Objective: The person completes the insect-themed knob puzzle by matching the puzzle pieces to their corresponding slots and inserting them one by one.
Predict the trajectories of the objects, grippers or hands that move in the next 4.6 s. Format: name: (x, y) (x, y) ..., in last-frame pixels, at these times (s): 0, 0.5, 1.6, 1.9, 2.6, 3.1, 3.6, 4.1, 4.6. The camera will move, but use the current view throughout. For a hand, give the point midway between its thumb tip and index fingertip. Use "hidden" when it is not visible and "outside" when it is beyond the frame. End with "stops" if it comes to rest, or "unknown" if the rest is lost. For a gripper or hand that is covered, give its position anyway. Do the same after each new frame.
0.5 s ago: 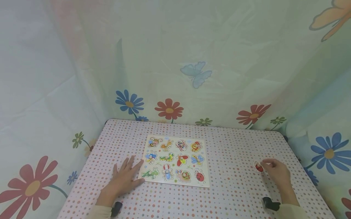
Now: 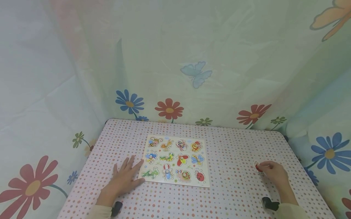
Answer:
red ladybug puzzle piece: (259, 167) (258, 167) (246, 164) (241, 163) (227, 163) (216, 163) (205, 168) (200, 174) (200, 175)
right hand: (270, 166) (267, 166) (256, 162) (250, 162) (235, 162) (224, 164) (214, 169) (208, 172) (206, 175)

